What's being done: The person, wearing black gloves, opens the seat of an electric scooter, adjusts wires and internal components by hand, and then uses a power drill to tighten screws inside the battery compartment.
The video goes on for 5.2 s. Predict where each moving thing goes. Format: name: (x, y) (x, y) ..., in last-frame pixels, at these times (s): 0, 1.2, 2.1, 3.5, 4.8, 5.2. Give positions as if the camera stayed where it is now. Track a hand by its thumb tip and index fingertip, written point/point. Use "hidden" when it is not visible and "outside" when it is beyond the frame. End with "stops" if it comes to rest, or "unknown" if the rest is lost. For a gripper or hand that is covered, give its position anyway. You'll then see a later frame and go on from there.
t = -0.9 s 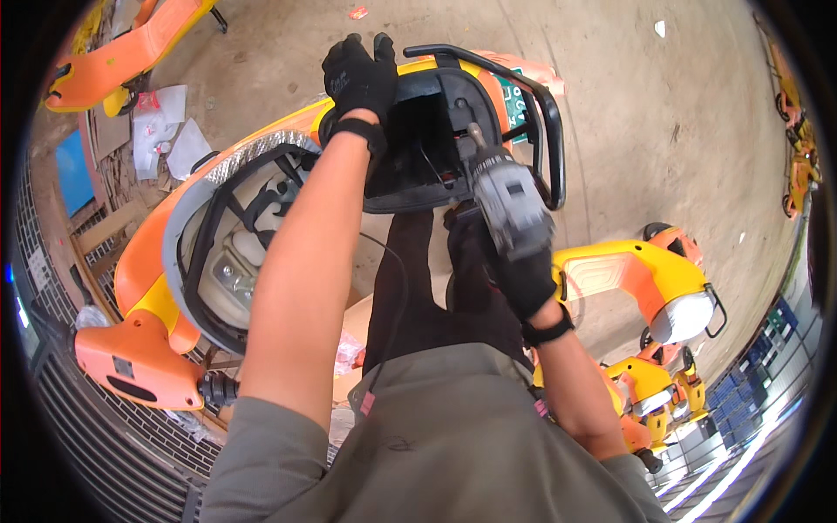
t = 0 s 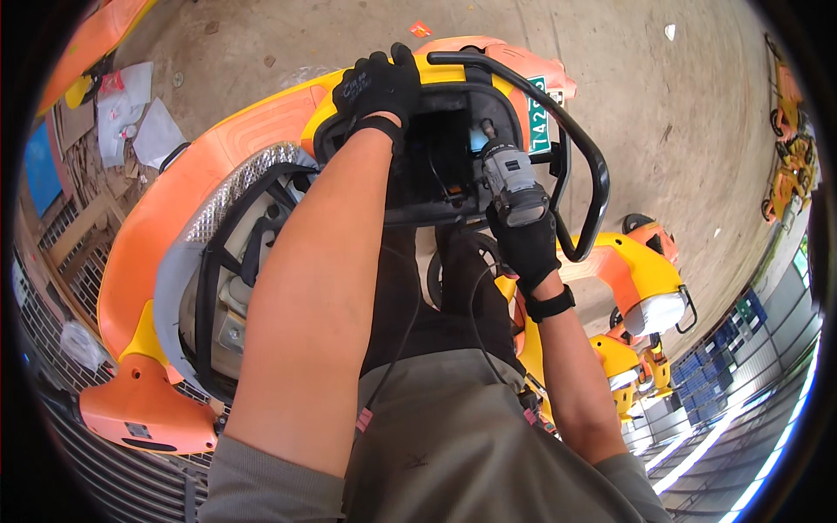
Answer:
gray cordless power drill: (514, 184) (507, 179) (508, 182) (620, 309) (642, 209) (645, 210)
gray scooter seat with silver wrap: (229, 268) (229, 268) (229, 268) (229, 268) (246, 224) (392, 174)
left hand: (404, 49)/(385, 64) (400, 55)/(380, 72) (402, 55)/(383, 73) (536, 176)/(521, 155) (259, 317)/(216, 338) (497, 233)/(468, 252)
right hand: (490, 209)/(499, 193) (477, 211)/(480, 202) (487, 202)/(494, 188) (594, 324)/(599, 318) (633, 225)/(635, 227) (634, 233)/(636, 230)

